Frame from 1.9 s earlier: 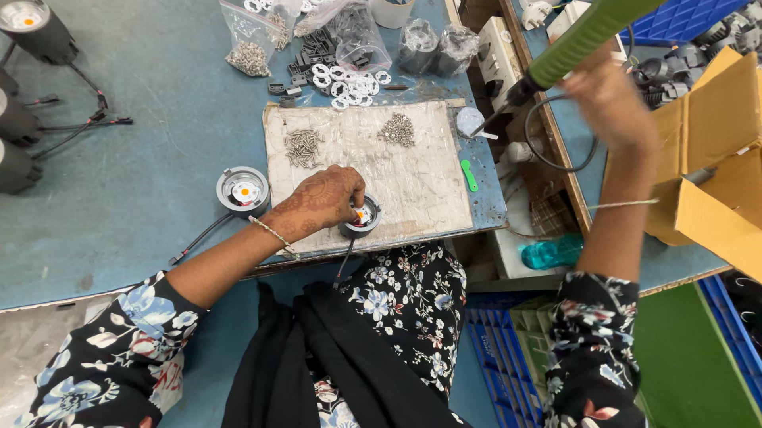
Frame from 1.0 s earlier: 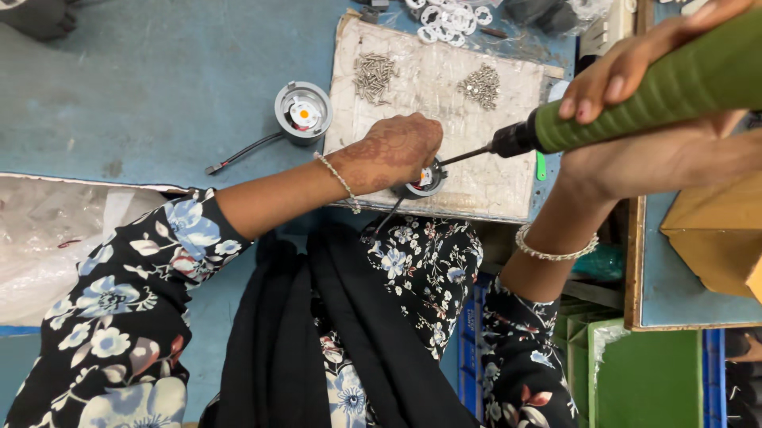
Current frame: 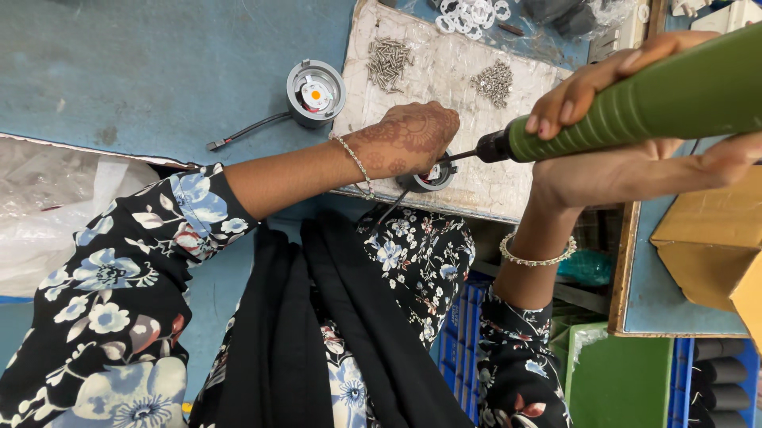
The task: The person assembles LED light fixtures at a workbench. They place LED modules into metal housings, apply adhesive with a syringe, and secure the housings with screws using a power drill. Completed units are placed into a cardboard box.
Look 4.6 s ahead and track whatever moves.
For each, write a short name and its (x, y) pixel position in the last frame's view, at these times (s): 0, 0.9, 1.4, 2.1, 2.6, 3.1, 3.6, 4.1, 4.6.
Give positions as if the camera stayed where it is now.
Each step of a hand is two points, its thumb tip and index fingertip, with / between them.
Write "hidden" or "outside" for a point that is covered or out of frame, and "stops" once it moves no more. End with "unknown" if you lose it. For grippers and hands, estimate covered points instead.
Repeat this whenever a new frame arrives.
green electric screwdriver: (619, 114) (659, 178) (648, 187) (641, 182) (661, 80) (692, 87) (728, 127) (733, 140) (721, 157)
grey LED light housing with cable: (430, 171) (432, 179) (433, 183) (434, 186) (435, 185) (442, 186) (456, 190) stops
left hand: (438, 152)/(440, 136) (418, 208)/(456, 150) (418, 217)/(438, 182) (416, 221)/(431, 193) (416, 216)/(432, 190) (425, 229)/(453, 182) (480, 94)/(482, 94) (485, 86)/(482, 86) (523, 109)/(514, 108)
right hand: (748, 189)/(619, 85) outside/(749, 128) outside/(703, 179) outside/(701, 172) outside/(679, 51) outside/(728, 48) outside/(729, 100) outside/(714, 118) outside/(751, 119)

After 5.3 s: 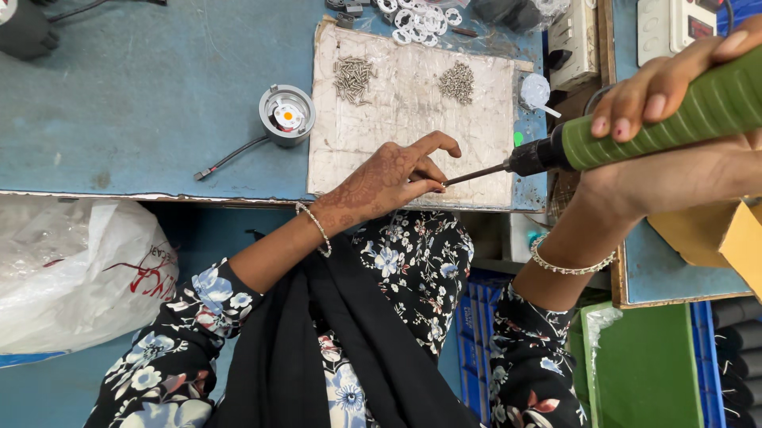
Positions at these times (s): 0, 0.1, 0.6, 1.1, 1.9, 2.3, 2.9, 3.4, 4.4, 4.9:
green electric screwdriver: (649, 128) (648, 126) (642, 125) (639, 130) (624, 129) (605, 133) (584, 127) (576, 132) (608, 101) (589, 83)
left hand: (438, 186)/(453, 156) (441, 186)/(455, 155) (432, 188)/(451, 152) (394, 205)/(412, 136) (397, 211)/(410, 179) (398, 210)/(409, 182) (401, 210)/(409, 181) (405, 208)/(403, 182) (404, 207)/(408, 173) (407, 209)/(408, 151)
right hand: outside/(709, 70) outside/(708, 68) outside/(695, 72) outside/(693, 81) outside/(673, 76) (716, 130)/(636, 88) (707, 155)/(609, 75) (660, 178)/(561, 115) (584, 73)/(602, 55) (557, 55)/(568, 55)

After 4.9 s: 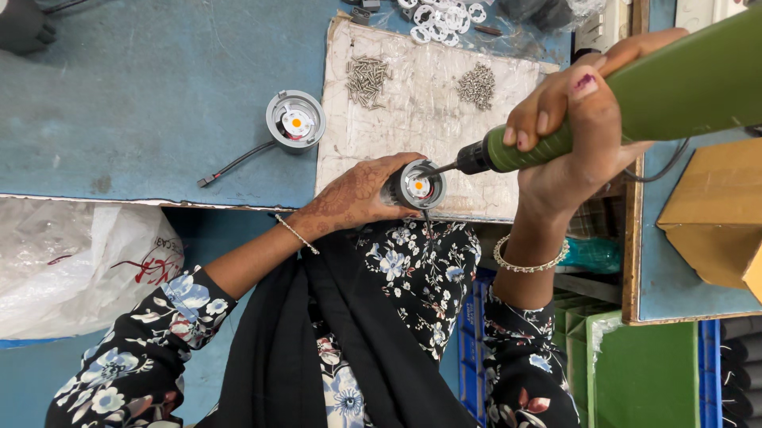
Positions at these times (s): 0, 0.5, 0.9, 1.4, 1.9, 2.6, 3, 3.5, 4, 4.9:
green electric screwdriver: (625, 107) (612, 102) (590, 86) (663, 86) outside stops
grey LED light housing with cable: (417, 185) (417, 185) (414, 183) (413, 191) (407, 204) (409, 224) outside (417, 204) (430, 193) (429, 179)
left hand: (417, 219)/(422, 159) (415, 221)/(423, 158) (411, 217)/(424, 156) (411, 223)/(426, 163) (399, 229)/(430, 177) (393, 253)/(430, 188) (6, 21)/outside (394, 171)/(420, 198) (417, 213)/(420, 160) (435, 202)/(454, 163)
right hand: (591, 76)/(604, 75) (565, 103)/(584, 75) (543, 126)/(552, 97) (651, 95)/(650, 75) (747, 185)/(748, 162) (461, 144)/(458, 148) (454, 149)/(452, 152) (396, 236)/(433, 179) (438, 185)/(456, 165) (436, 203)/(447, 202)

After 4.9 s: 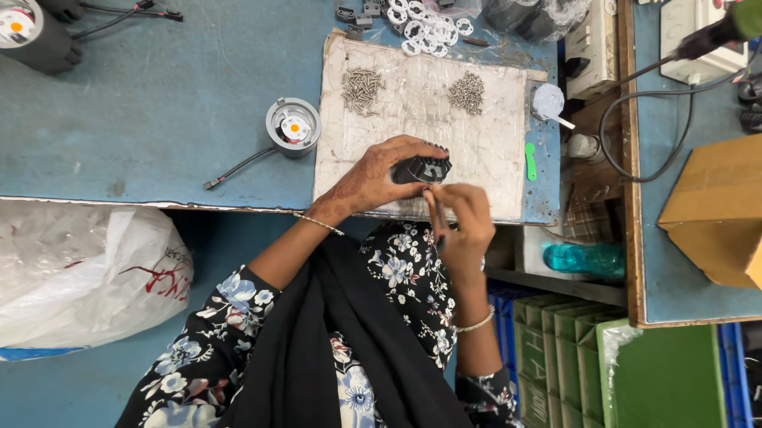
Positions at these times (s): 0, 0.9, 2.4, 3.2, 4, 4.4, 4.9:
small dark cable clamp: hidden hidden (425, 168) (440, 172) stops
left hand: (428, 193)/(443, 154) (434, 194)/(441, 159) (433, 195)/(432, 143) (434, 182)/(436, 167) stops
right hand: (429, 192)/(439, 190) (380, 32)/(368, 4) (438, 177)/(435, 163) (421, 109)/(416, 102) (396, 104)/(396, 96) (386, 114)/(384, 101) (389, 111)/(395, 103)

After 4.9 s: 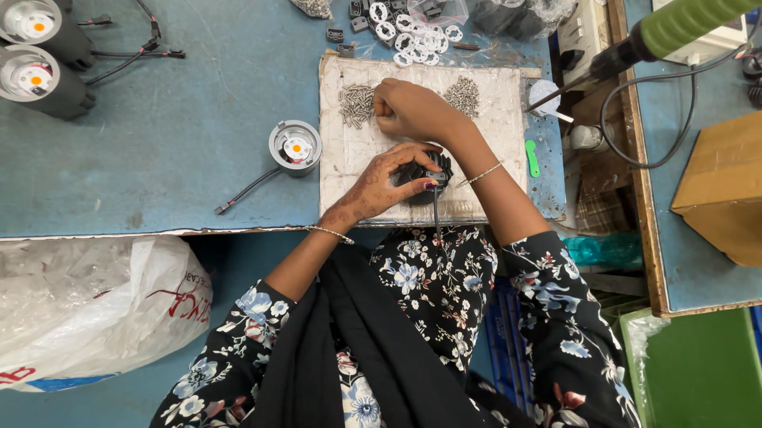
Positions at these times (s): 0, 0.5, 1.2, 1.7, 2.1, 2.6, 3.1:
right hand: (385, 121)/(390, 112) (453, 154)/(450, 146) (456, 191)/(441, 178) (389, 122)/(389, 110) (412, 120)/(415, 112) (440, 175)/(435, 165) (434, 176)/(435, 167)

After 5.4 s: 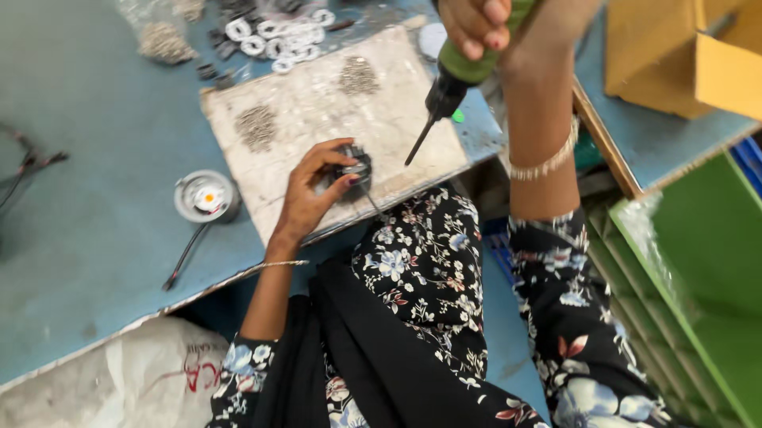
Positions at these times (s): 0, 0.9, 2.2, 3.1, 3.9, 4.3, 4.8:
green electric screwdriver: (474, 50) (193, 92) (189, 104) hidden hidden hidden hidden
left hand: (353, 181)/(351, 164) (356, 187)/(352, 169) (360, 187)/(351, 170) (376, 195)/(351, 149) (374, 186)/(354, 143) stops
right hand: outside/(495, 4) (514, 9)/(402, 32) outside/(389, 28) (536, 93)/(415, 66) (373, 56)/(386, 49) (422, 5)/outside (432, 17)/(430, 16)

